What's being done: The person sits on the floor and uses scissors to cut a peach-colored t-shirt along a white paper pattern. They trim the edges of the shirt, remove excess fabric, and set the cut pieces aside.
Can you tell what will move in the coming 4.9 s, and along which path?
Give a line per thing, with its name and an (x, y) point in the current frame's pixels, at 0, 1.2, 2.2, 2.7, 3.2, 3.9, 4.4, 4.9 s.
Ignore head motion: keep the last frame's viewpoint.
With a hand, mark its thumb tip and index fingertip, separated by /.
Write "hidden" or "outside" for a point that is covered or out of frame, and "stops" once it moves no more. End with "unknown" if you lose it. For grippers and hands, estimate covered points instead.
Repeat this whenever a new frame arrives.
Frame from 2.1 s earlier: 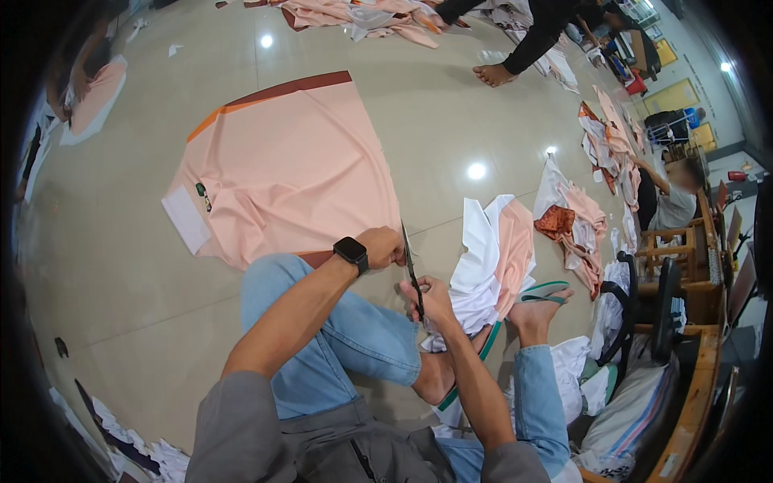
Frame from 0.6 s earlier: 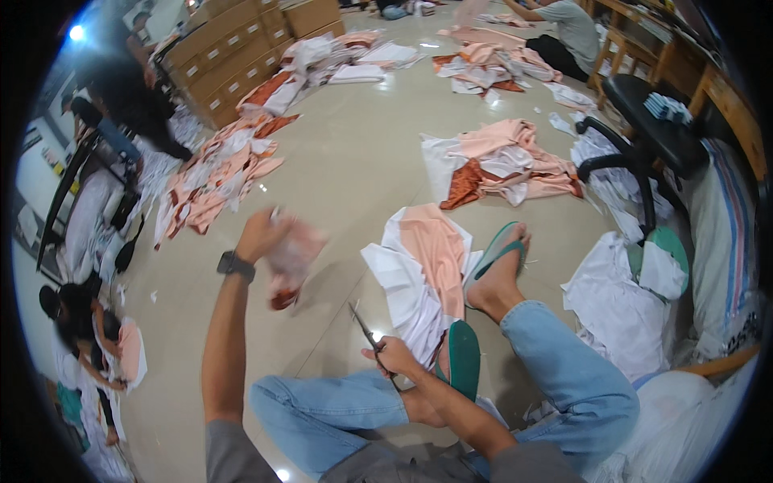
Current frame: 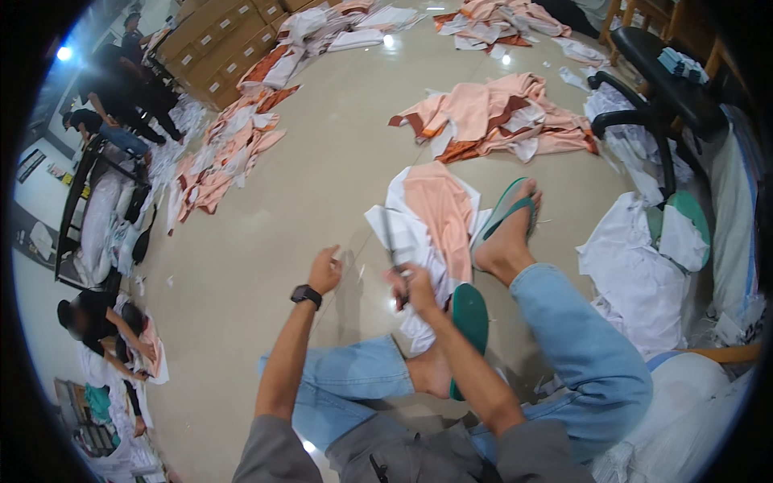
black scissors: (394, 256) (464, 240) (475, 239) (466, 240) (461, 243) (487, 244) (490, 233) (492, 233)
large white fabric offcut: (401, 248) (401, 248) (401, 248) (354, 303) (288, 285) hidden hidden hidden
peach sleeve panel with brown cuff: (440, 215) (440, 215) (440, 215) (440, 215) (440, 215) (432, 215) (346, 278) (333, 296)
left hand: (342, 264)/(338, 246) (378, 293)/(373, 278) (482, 210)/(481, 180) (307, 304)/(300, 298) (243, 251)/(256, 253) (411, 249)/(402, 216) (286, 310)/(269, 286) (369, 269)/(368, 246)
right hand: (384, 274)/(389, 275) (452, 248)/(457, 255) (447, 245)/(454, 245) (452, 249)/(458, 251) (449, 253)/(457, 252) (472, 242)/(482, 241) (473, 246)/(481, 243) (476, 248)/(486, 243)

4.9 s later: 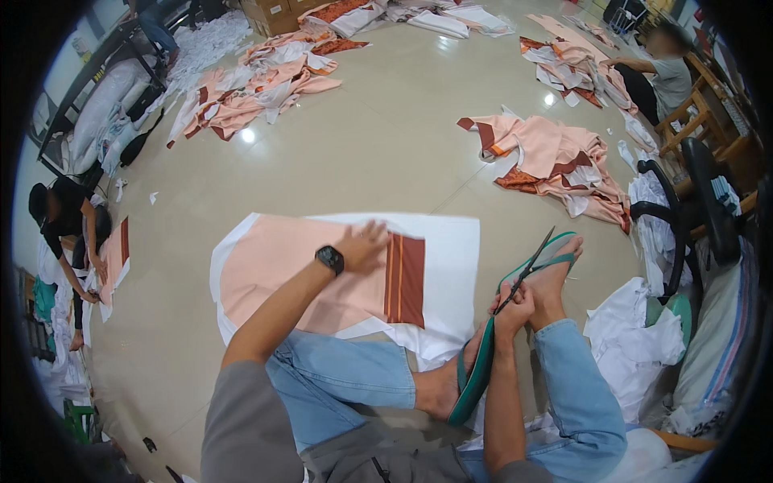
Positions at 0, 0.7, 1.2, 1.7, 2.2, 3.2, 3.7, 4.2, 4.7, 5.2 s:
black scissors: (524, 273) (480, 256) (499, 262) (482, 260) (461, 267) (405, 323) (401, 312) (397, 304) (394, 288) (386, 274)
peach sleeve panel with brown cuff: (332, 278) (293, 245) (290, 243) (290, 243) (297, 246) (297, 257) stops
small white fabric scrap: hidden (421, 343) (411, 327) hidden hidden hidden hidden hidden hidden hidden
left hand: (381, 261)/(386, 237) (334, 296)/(327, 257) (396, 329)/(405, 324) (604, 375)/(638, 349) (364, 281)/(339, 246) (382, 296)/(358, 256) unknown
right hand: (505, 282)/(513, 279) (463, 279)/(475, 272) (481, 282)/(491, 276) (463, 281)/(473, 278) (445, 285)/(455, 284) (396, 337)/(411, 344) (393, 323)/(407, 334) (389, 316)/(406, 326) (388, 300)/(402, 313) (383, 283)/(398, 300)

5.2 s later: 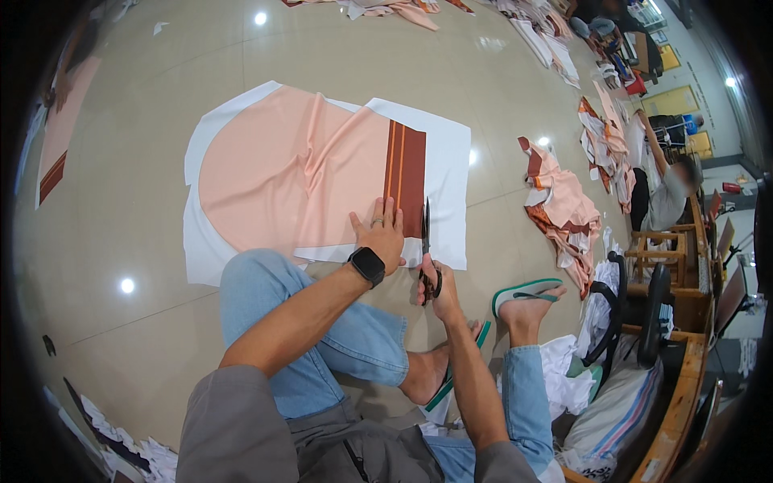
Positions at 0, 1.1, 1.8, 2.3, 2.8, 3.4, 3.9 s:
black scissors: (426, 246) (428, 204) (430, 180) (431, 169) (432, 151) (438, 140) (528, 279)
white fabric strip: hidden hidden hidden hidden hidden (451, 212) (477, 274)
right hand: (426, 255)/(420, 275) (427, 204)/(424, 227) (426, 185)/(424, 208) (428, 171)/(429, 194) (431, 147)/(426, 173) (427, 148)/(440, 159) (511, 283)/(523, 279)

